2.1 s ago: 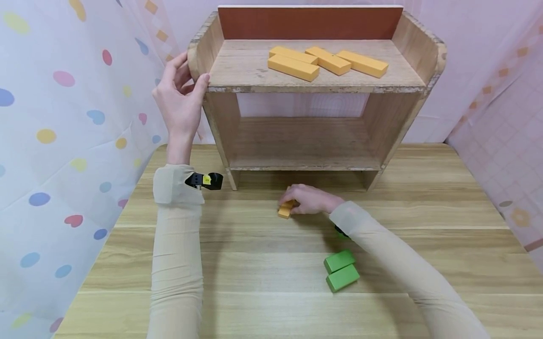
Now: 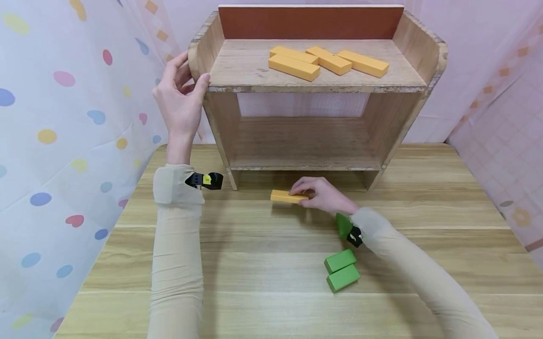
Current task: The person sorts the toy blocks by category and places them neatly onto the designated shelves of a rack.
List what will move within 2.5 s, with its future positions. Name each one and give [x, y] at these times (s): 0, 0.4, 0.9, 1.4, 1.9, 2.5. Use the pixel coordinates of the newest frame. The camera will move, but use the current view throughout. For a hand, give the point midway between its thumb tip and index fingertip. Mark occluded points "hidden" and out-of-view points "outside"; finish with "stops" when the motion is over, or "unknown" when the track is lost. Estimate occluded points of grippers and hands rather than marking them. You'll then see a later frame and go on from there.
yellow rectangular block: [289, 197] [296, 181] [300, 148] [299, 103] [292, 75] hidden
right hand: [281, 199] [289, 184] [296, 154] [295, 112] [284, 83] unknown

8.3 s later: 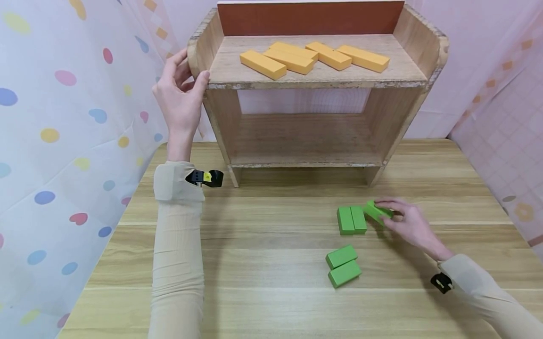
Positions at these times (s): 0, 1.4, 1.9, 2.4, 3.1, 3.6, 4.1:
green rectangular block: [378, 213] [359, 157] [351, 153] [351, 152] [350, 147] stops
right hand: [363, 212] [347, 162] [339, 160] [341, 158] [341, 153] [341, 169] [343, 211]

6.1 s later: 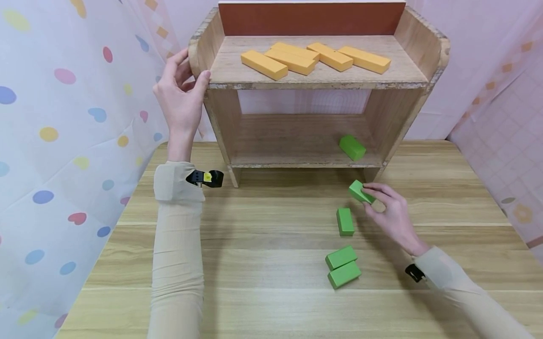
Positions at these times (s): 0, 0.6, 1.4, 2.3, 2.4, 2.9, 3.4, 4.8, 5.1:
green rectangular block: [362, 193] [346, 170] [333, 155] [329, 149] stops
right hand: [350, 197] [337, 172] [320, 158] [318, 156] [318, 156] [321, 170] [325, 188] [331, 218] [330, 216]

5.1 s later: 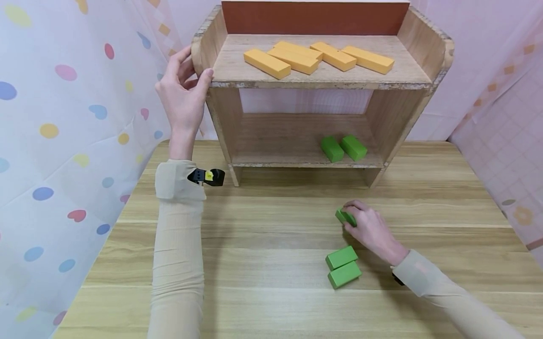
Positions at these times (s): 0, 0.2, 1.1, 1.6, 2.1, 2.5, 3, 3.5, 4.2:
green rectangular block: [346, 218] [346, 217] [349, 192] [342, 179] [326, 167] [317, 159] [312, 155] stops
right hand: [331, 216] [331, 216] [333, 193] [328, 179] [312, 168] [302, 160] [298, 158] [302, 162] [303, 161]

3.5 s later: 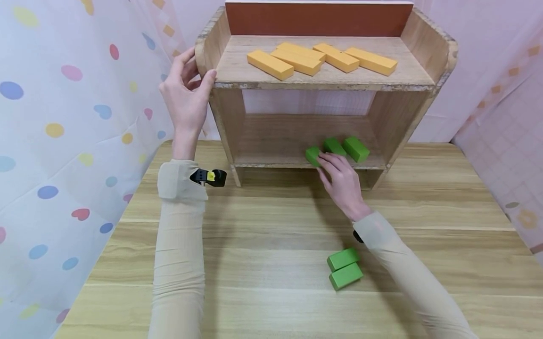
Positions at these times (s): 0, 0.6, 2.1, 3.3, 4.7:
green rectangular block: [343, 259] [343, 259] [343, 259] [342, 259] [334, 230]
right hand: [304, 163] [305, 162] [310, 208] [337, 258] [329, 227]

